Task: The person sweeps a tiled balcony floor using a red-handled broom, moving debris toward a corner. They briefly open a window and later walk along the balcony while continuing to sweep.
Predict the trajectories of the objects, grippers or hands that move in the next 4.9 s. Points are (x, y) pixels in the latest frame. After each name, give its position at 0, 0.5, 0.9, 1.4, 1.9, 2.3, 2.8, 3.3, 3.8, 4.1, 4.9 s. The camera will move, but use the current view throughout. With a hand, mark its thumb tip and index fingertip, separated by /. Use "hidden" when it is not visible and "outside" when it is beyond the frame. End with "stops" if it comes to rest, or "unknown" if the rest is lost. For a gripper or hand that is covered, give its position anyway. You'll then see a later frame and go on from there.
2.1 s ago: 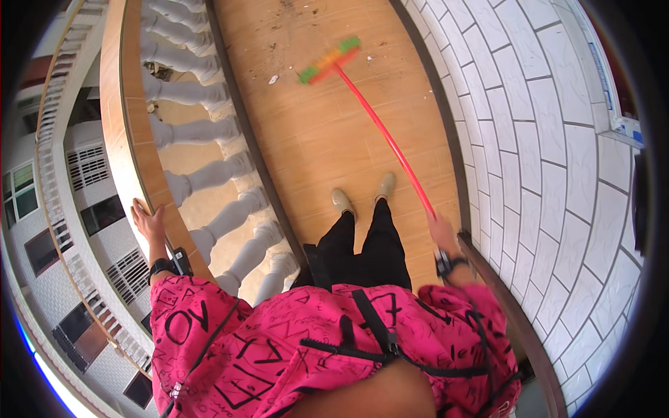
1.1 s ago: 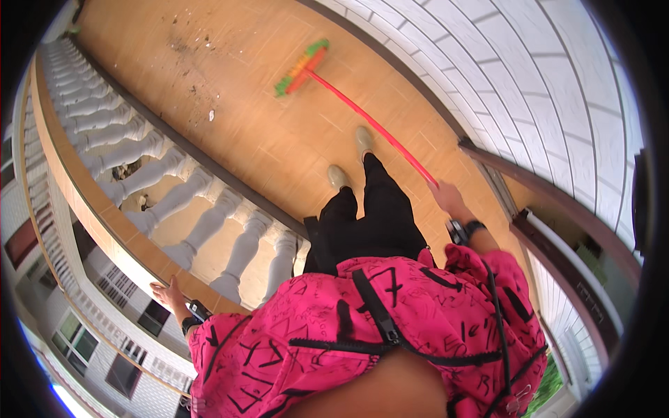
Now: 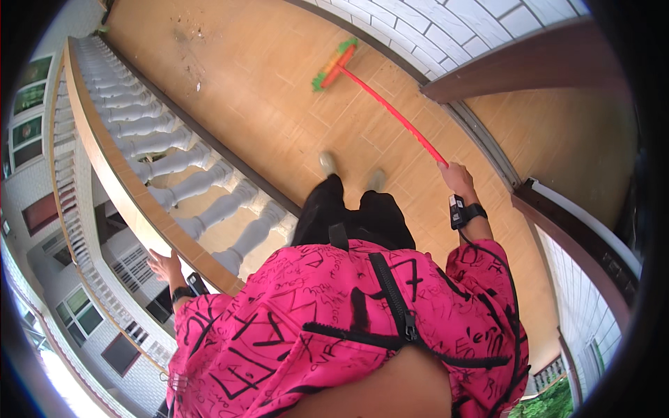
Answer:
red-handled broom with green bristles: (384, 102) (399, 100) (380, 159) (328, 119) (289, 112) (202, 87) (273, 45) (250, 75) (177, 67) (210, 125) (143, 94)
left hand: (173, 251)/(149, 250) (181, 244)/(164, 248) (177, 250)/(155, 254) (173, 257)/(148, 258) (148, 231)/(128, 233) (152, 232)/(131, 233) (152, 248)/(131, 247) (135, 219)/(117, 222) (129, 217)/(111, 221) stops
right hand: (443, 163)/(450, 169) (451, 155)/(465, 161) (442, 230)/(453, 244) (390, 168)/(409, 186) (368, 161)/(393, 165) (238, 92)/(254, 99) (333, 73)/(356, 85) (317, 86)/(341, 90) (209, 49)/(227, 46) (200, 50)/(210, 31) (144, 52)/(150, 38)

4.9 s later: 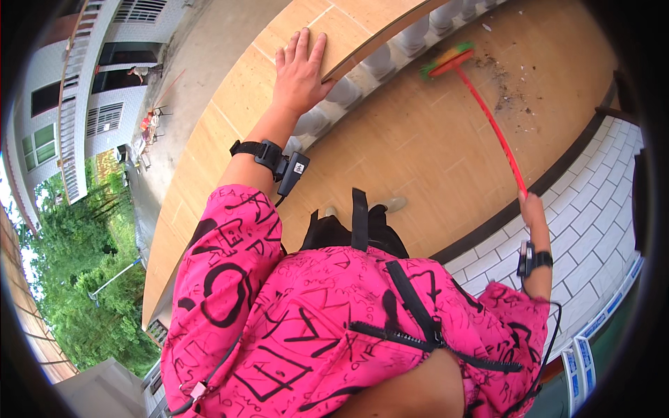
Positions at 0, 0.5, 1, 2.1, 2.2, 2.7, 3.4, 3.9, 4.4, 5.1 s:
red-handled broom with green bristles: (488, 115) (439, 154) (449, 127) (495, 101) (503, 102) (473, 128) (423, 88) (389, 43) (320, 66) (385, 129)
left hand: (333, 78)/(324, 34) (327, 79)/(319, 37) (316, 80)/(302, 39) (289, 100)/(277, 62) (291, 100)/(279, 62) (290, 88)/(277, 52) (294, 87)/(282, 49) (292, 87)/(279, 51) (357, 102)/(340, 67) (420, 104)/(411, 109)
right hand: (520, 191)/(524, 199) (485, 185)/(494, 185) (482, 152)/(490, 155) (542, 128)/(548, 129) (552, 140)/(558, 138) (517, 139)/(520, 135) (455, 86)/(464, 88) (372, 55)/(379, 54) (394, 2)/outside (313, 171)/(390, 167)

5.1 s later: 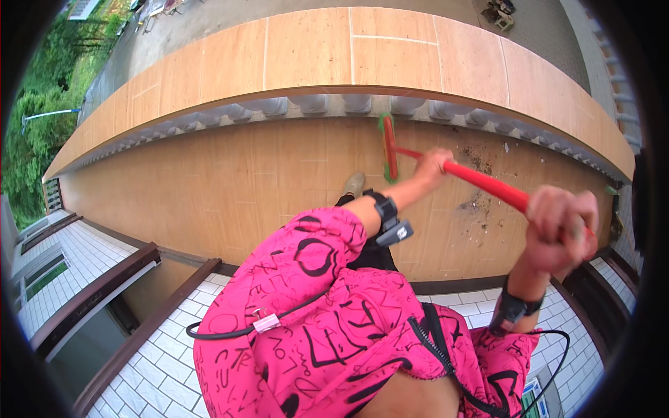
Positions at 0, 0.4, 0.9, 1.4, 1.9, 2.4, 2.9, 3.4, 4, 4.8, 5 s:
red-handled broom with green bristles: (462, 172) (446, 119) (446, 129) (447, 156) (448, 165) (403, 127) (409, 156) (414, 150) (413, 139) (412, 133) (413, 146)
left hand: (453, 163)/(446, 163) (436, 113)/(426, 118) (436, 124)/(428, 125) (437, 145)/(428, 147) (444, 158)/(436, 160) (402, 116)/(390, 120) (398, 159)/(396, 157) (416, 137)/(405, 142) (411, 127)/(401, 131) (408, 136)/(403, 132) (406, 144)/(399, 144)
right hand: (582, 214)/(569, 219) (533, 162)/(529, 164) (531, 162)/(529, 166) (520, 216)/(521, 215) (553, 221)/(549, 227) (524, 151)/(519, 171) (502, 141)/(504, 155) (566, 285)/(552, 280) (528, 235)/(521, 244) (507, 115)/(510, 130) (527, 176)/(527, 190)

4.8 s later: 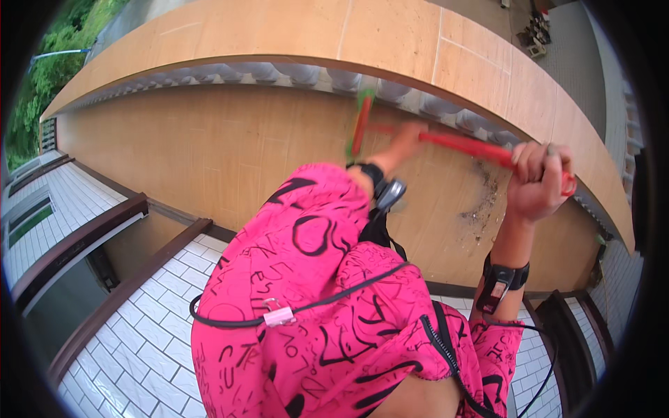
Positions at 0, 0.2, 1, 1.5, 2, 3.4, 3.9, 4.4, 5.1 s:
red-handled broom with green bristles: (441, 139) (440, 153) (375, 163) (465, 175) (355, 144) (419, 163) (350, 167) (306, 157) (310, 130)
left hand: (430, 141)/(426, 136) (426, 148)/(420, 146) (377, 163)/(375, 160) (469, 194)/(468, 193) (361, 147)/(355, 146) (454, 191)/(453, 190) (374, 186)/(367, 165) (239, 241)/(239, 241) (226, 205)/(227, 203)
right hand: (543, 148)/(542, 163) (551, 210)/(547, 222) (424, 176)/(427, 178) (536, 246)/(539, 256) (408, 173)/(408, 174) (527, 248)/(533, 242) (438, 204)/(448, 201) (355, 159)/(368, 157) (352, 152)/(367, 156)

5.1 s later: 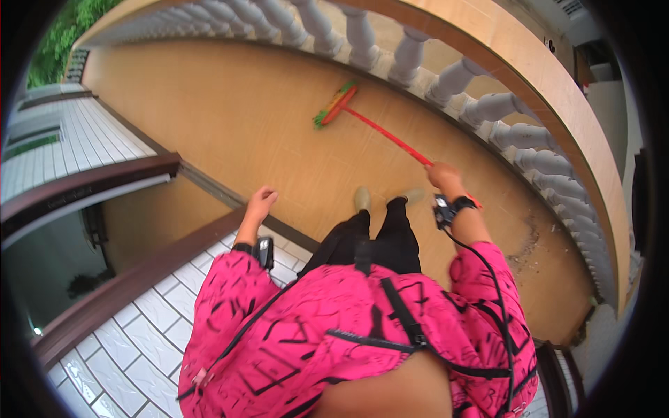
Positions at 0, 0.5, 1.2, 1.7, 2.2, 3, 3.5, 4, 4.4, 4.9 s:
red-handled broom with green bristles: (387, 134) (520, 242) (427, 283) (402, 250) (387, 237) (395, 272) (438, 279) (395, 242) (459, 255) (453, 230)
left hand: (277, 193)/(276, 191) (508, 83)/(510, 66) (489, 173)/(519, 158) (515, 151)/(544, 136) unknown
right hand: (428, 166)/(436, 172) (519, 291)/(516, 300) (380, 313)/(370, 316) (349, 266)/(335, 266) (330, 273)/(323, 275) (337, 286)/(327, 285) (407, 286)/(395, 281) (334, 270)/(323, 270) (410, 274)/(399, 272) (407, 251)/(397, 252)

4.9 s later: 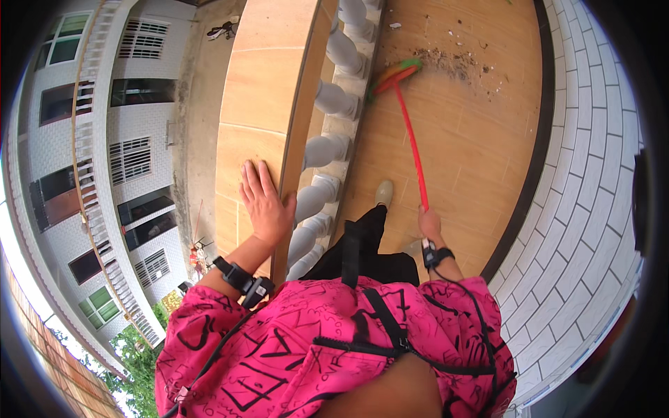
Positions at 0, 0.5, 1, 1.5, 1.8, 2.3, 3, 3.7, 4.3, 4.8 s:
red-handled broom with green bristles: (411, 134) (463, 176) (461, 96) (409, 155) (436, 79) (446, 216) (467, 222) (487, 147) (492, 71) (485, 97)
left hand: (291, 194)/(260, 163) (304, 201)/(283, 166) (264, 115)/(236, 82) (251, 150)/(223, 115) (245, 139)/(220, 108) (188, 138)/(168, 113) (243, 145)/(217, 113) (291, 127)/(265, 96) (278, 100)/(267, 86) (325, 120)/(327, 115)
right hand: (418, 205)/(422, 213) (460, 258)/(458, 267) (461, 156)/(456, 172) (416, 238)/(417, 248) (439, 154)/(437, 164) (423, 295)/(420, 304) (472, 283)/(472, 290) (491, 221)/(492, 233) (513, 135)/(515, 150) (519, 178)/(522, 192)

